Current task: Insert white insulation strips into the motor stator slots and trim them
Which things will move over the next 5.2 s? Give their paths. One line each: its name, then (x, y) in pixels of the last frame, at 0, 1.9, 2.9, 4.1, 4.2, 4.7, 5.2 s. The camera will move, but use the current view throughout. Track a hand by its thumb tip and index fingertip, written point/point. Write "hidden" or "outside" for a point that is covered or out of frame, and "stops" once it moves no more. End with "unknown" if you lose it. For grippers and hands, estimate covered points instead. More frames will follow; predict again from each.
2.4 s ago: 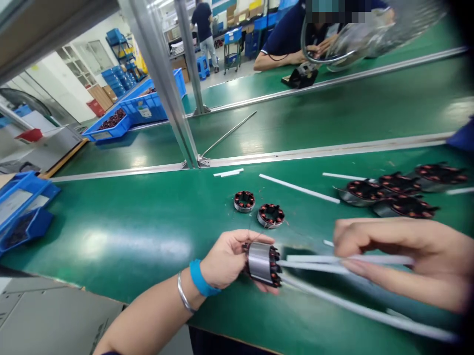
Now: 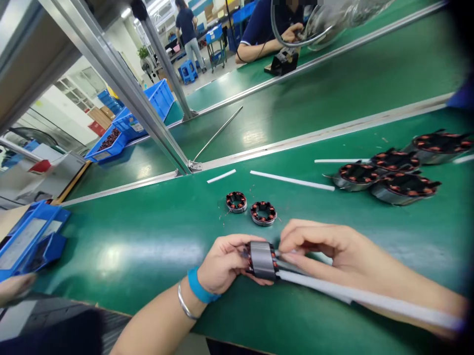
steel motor stator with copper windings: (262, 260) (253, 259) (274, 269) (248, 266) (250, 266) (271, 265) (277, 272)
short white insulation strip: (221, 177) (234, 167) (266, 257) hidden hidden hidden hidden
long white insulation strip: (292, 180) (292, 180) (292, 180) (367, 266) (389, 289) (328, 288) (329, 293)
left hand: (256, 266)/(265, 243) (260, 268)/(259, 245) (266, 266)/(271, 251) (260, 267)/(262, 258) (264, 271)/(266, 257) (266, 274)/(272, 244) (261, 273)/(275, 257)
right hand: (272, 256)/(280, 266) (215, 176)/(225, 180) (266, 267)/(282, 269) (304, 241)/(310, 244) (312, 266)/(319, 272) (278, 263)/(290, 263) (274, 265)/(300, 278)

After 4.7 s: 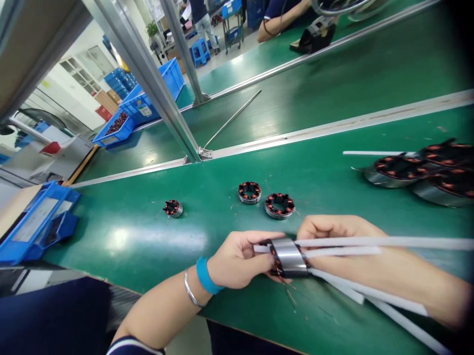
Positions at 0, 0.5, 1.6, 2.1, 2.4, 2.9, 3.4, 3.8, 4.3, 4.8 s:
steel motor stator with copper windings: (286, 258) (292, 265) (427, 239) hidden hidden hidden hidden hidden hidden hidden
steel motor stator with copper windings: (250, 192) (250, 192) (250, 192) (250, 192) (250, 192) (235, 198) (219, 204) (220, 204) (219, 203) (212, 202)
long white insulation strip: (348, 286) (335, 290) hidden hidden hidden hidden hidden hidden hidden hidden
small white strip offcut: hidden hidden hidden (363, 232) (363, 232) (351, 224) (326, 228) (274, 241) hidden hidden
small white strip offcut: hidden hidden hidden (268, 238) (268, 238) (268, 238) (268, 238) (268, 238) (248, 244) (240, 251)
left hand: (280, 266)/(287, 236) (273, 265)/(289, 250) (281, 261)/(283, 238) (274, 251)/(266, 235) (246, 217)/(236, 195) (276, 217)/(278, 211) (232, 212)/(223, 214) (228, 208)/(220, 213) (227, 208)/(219, 212) (225, 206)/(219, 208)
right hand: (296, 257)/(310, 257) (288, 258)/(315, 274) (356, 248)/(355, 203) unknown

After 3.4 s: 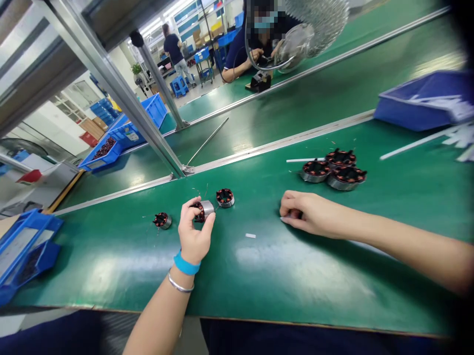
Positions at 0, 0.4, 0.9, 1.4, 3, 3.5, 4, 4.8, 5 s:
steel motor stator with copper windings: (203, 210) (204, 210) (203, 209) (198, 209) hidden hidden hidden (230, 234) (229, 233)
small white strip offcut: (283, 219) (248, 235) hidden hidden hidden hidden hidden hidden hidden
small white strip offcut: (250, 236) (250, 236) (233, 245) (226, 252) hidden hidden hidden hidden hidden
bunch of white insulation strips: (463, 141) (463, 141) (463, 141) (463, 141) (463, 141) outside (276, 219) (277, 209) (283, 211)
right hand: (284, 220)/(288, 222) (255, 245)/(244, 239) (240, 244)/(237, 250) (232, 254)/(227, 254) outside outside (294, 219)/(295, 211) (259, 196)/(260, 201) (260, 198)/(258, 200)

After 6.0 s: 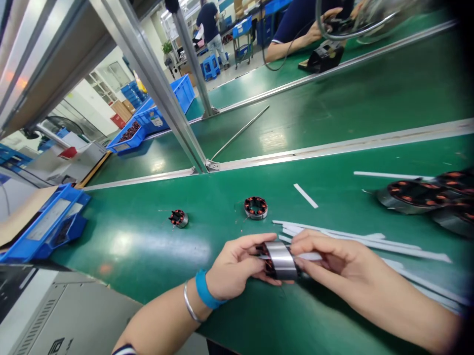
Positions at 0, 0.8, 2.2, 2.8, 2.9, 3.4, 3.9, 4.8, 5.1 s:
steel motor stator with copper windings: (280, 260) (276, 268) (266, 268) (280, 269) (283, 271) (286, 291) (266, 264) (273, 262) (284, 267)
short white insulation strip: (307, 256) (256, 258) (300, 273) hidden hidden hidden hidden hidden hidden
short white insulation strip: hidden hidden (304, 243) (307, 269) (305, 267) (273, 287) (300, 270) (306, 283) hidden
white insulation strip: hidden hidden hidden hidden hidden hidden hidden (334, 278) (264, 256)
left hand: (271, 268)/(279, 236) (268, 273)/(275, 252) (274, 273)/(277, 255) (273, 278)/(286, 248) (278, 278)/(285, 249) (277, 295)/(281, 277) (277, 268)/(273, 257) (268, 261)/(279, 248) (278, 276)/(285, 247)
right hand: (289, 255)/(291, 263) (275, 269)/(283, 268) (317, 241)/(321, 249) (298, 267)/(301, 281) (295, 266)/(299, 281) (286, 281)/(312, 300) (309, 239)/(313, 248) (322, 277)/(336, 293) (292, 259)/(305, 273)

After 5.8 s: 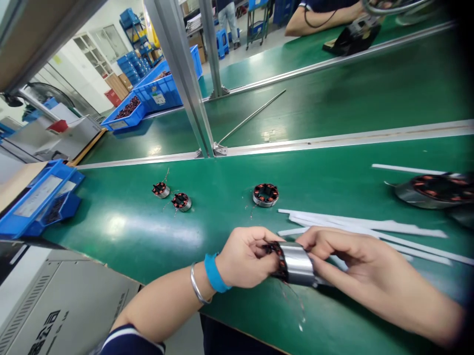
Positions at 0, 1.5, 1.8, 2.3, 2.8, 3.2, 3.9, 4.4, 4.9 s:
steel motor stator with copper windings: (294, 263) (279, 254) (294, 254) (297, 264) (300, 271) (274, 251) (286, 259) (305, 263) (300, 272)
white insulation strip: hidden hidden (328, 255) (272, 251) hidden hidden hidden hidden hidden
white insulation strip: hidden hidden hidden hidden hidden hidden (353, 272) (282, 254) (274, 256)
left hand: (294, 269)/(286, 249) (294, 267)/(291, 245) (292, 265)/(301, 238) (288, 266)/(293, 253) (304, 281)/(286, 259) (297, 262)/(280, 243) (295, 263)/(299, 237) (293, 283)/(300, 238) (285, 272)/(300, 256)

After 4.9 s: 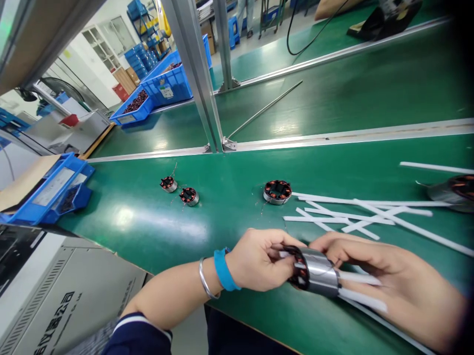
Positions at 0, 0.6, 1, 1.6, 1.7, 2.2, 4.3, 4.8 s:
steel motor stator with copper windings: (315, 272) (296, 265) (282, 247) (317, 255) (311, 255) (323, 268) hidden hidden
white insulation strip: hidden (304, 221) (409, 260) (355, 248) (345, 250) (343, 253) hidden hidden
left hand: (298, 271)/(315, 255) (302, 262)/(309, 256) (306, 248)/(291, 235) (316, 266)/(314, 234) (312, 260)/(311, 237) (304, 266)/(307, 252) unknown
right hand: (316, 272)/(333, 281) (323, 219)/(317, 222) (394, 252)/(404, 266) (333, 252)/(342, 262) (326, 254)/(333, 257) (314, 263)/(313, 263) unknown

